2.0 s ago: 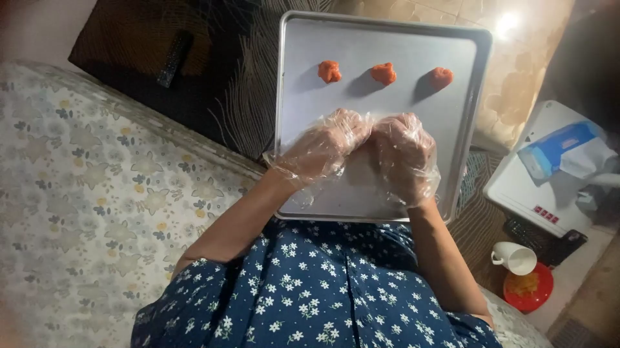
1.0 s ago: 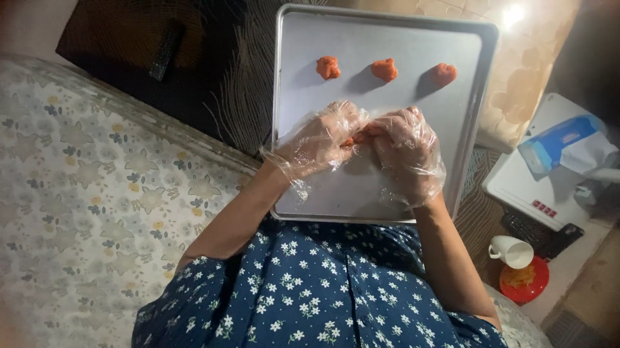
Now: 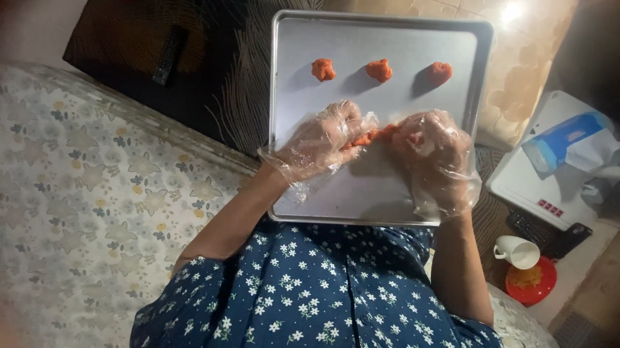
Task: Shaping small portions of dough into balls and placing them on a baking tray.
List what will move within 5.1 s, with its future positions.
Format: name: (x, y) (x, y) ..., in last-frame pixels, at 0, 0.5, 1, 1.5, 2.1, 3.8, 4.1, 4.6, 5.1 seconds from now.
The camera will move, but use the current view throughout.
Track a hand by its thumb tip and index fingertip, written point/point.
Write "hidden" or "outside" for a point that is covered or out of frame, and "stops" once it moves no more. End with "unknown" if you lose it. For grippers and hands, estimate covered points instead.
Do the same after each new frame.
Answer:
large orange dough lump: (366, 138) (366, 141) (376, 137) (386, 133) stops
small orange dough ball: hidden hidden hidden (433, 123) hidden (433, 112) (429, 108) (434, 117) (426, 112)
left hand: (347, 145)/(356, 137) (355, 146)/(369, 133) (359, 141)/(376, 133) (367, 145)/(380, 137) (365, 139)/(376, 129) (366, 143)/(383, 131) (365, 144)/(382, 129) (366, 144)/(378, 134) (366, 143)/(373, 134)
right hand: (390, 134)/(396, 135) (389, 138)/(392, 141) (399, 142)/(410, 138) (418, 147)/(423, 131) (434, 114)/(437, 114) (436, 159)/(439, 161) (437, 161)/(439, 162) (436, 165)/(438, 166) (430, 162)/(432, 163)

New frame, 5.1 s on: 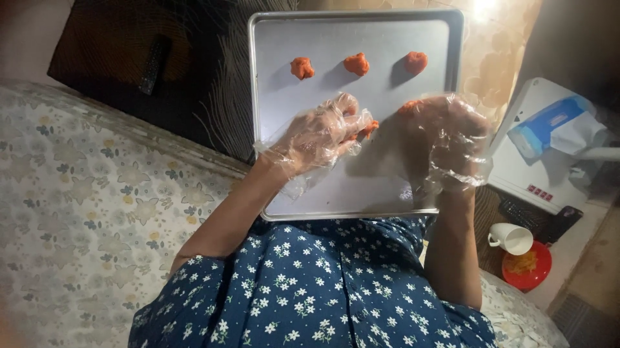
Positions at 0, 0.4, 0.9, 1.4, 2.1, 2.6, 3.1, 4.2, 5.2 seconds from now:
large orange dough lump: (369, 129) (368, 129) (367, 129) (352, 132) (337, 131) (339, 131) (340, 128) (335, 129) (348, 127)
small orange dough ball: (409, 107) (421, 97) stops
left hand: (350, 140)/(356, 130) (349, 141)/(359, 129) (348, 142)/(360, 129) (345, 153)/(353, 120) (331, 142)/(329, 136) (332, 142)/(330, 137) (332, 134)/(329, 136) (332, 136)/(331, 133) (339, 137)/(335, 134)
right hand: (417, 155)/(419, 156) (412, 156)/(414, 157) (398, 127)/(400, 130) (392, 132)/(395, 135) (349, 133)/(348, 124) (343, 139)/(346, 132) (347, 133)/(350, 125) (351, 127)/(353, 125) (371, 126)/(374, 127)

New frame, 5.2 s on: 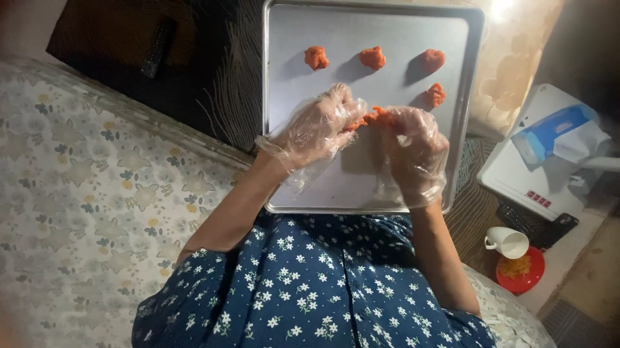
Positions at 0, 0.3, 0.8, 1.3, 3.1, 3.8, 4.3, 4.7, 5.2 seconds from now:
large orange dough lump: (362, 120) (362, 121) (360, 121) (355, 129) (338, 130) (342, 133) stops
left hand: (353, 130)/(349, 126) (352, 134)/(349, 128) (353, 129)/(348, 126) (351, 128)/(349, 129) (338, 144)/(335, 135) (332, 133)/(333, 134) (335, 143)/(339, 128) (335, 143)/(341, 126) (326, 134)/(325, 126)
right hand: (386, 120)/(389, 121) (377, 124)/(380, 121) (376, 126)/(378, 120) (389, 119)/(386, 119) (355, 138)/(353, 136) (383, 103)/(378, 97) (387, 113)/(383, 99) (393, 114)/(380, 94) (382, 124)/(375, 120)

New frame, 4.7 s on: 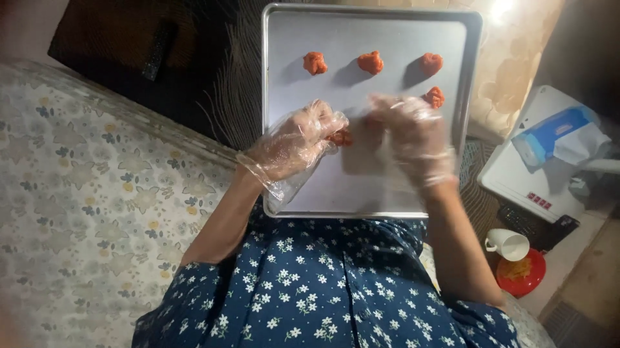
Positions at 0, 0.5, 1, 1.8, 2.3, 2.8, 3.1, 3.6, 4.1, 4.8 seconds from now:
small orange dough ball: (435, 97) (435, 97) (435, 97) (435, 97) (435, 97) (435, 97) (435, 97) (432, 104) (429, 111) (425, 110)
small orange dough ball: (373, 120) (377, 110) (381, 99) hidden hidden (370, 114) stops
left hand: (333, 147)/(340, 129) (325, 138)/(323, 130) (331, 140)/(332, 137) (337, 132)/(333, 131) (317, 136)/(316, 125) (329, 138)/(339, 139) (327, 131)/(324, 128) (335, 144)/(338, 138) (332, 140)/(337, 139) (330, 150)/(328, 138)
right hand: (391, 117)/(378, 97) (381, 127)/(374, 123) (395, 114)/(386, 111) (375, 103)/(379, 100) (398, 113)/(363, 104) (388, 111)/(375, 115) (482, 142)/(495, 119) (408, 145)/(408, 126) (428, 110)/(431, 108) (339, 144)/(348, 134)

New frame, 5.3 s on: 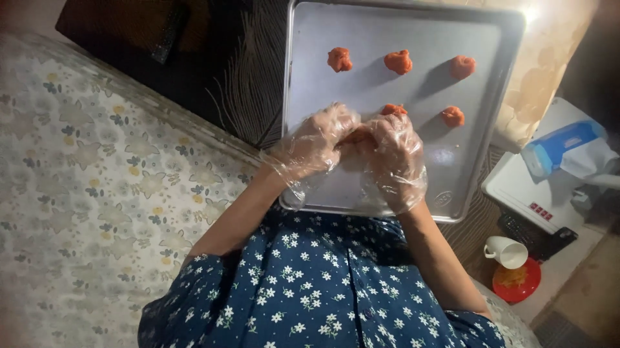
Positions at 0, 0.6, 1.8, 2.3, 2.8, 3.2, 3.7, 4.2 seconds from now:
large orange dough lump: (356, 137) (356, 129) (347, 133) (347, 137) (349, 135) (348, 136) (346, 139) (336, 129)
left hand: (342, 138)/(355, 130) (356, 132)/(356, 131) (346, 138)/(343, 134) (343, 139)/(351, 112) (353, 138)/(355, 99) (316, 118)/(313, 118) (269, 139)/(287, 154) (323, 125)/(359, 136)
right hand: (356, 140)/(359, 132) (360, 143)/(366, 127) (407, 147)/(400, 138) (385, 147)/(380, 138) (390, 140)/(386, 141) (386, 143)/(384, 140) (389, 143)/(389, 139) (409, 161)/(389, 141)

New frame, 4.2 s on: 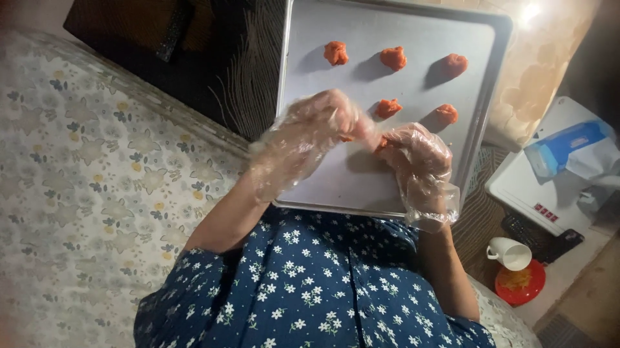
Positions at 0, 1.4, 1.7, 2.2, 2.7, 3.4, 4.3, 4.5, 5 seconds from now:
large orange dough lump: (346, 138) (346, 138) (346, 138) (346, 138) (346, 138) (346, 138) (346, 138) (346, 138) (334, 148)
small orange dough ball: (383, 143) (381, 132) (341, 101) (342, 104) (343, 107) (333, 107) (333, 94) stops
left hand: (312, 122)/(349, 133) (280, 78)/(280, 88) (286, 82)/(273, 101) (286, 81)/(277, 94) (288, 88)/(283, 98) (286, 91)/(282, 102) (290, 88)/(284, 95) (292, 90)/(286, 93) (281, 94)/(272, 77)
right hand: (400, 159)/(382, 139) (409, 148)/(385, 116) (353, 100)/(337, 92) (328, 101)/(322, 87) (345, 112)/(351, 103) (337, 106)/(354, 99) (366, 108)/(358, 102) (347, 138)/(344, 118) (375, 157)/(370, 144)

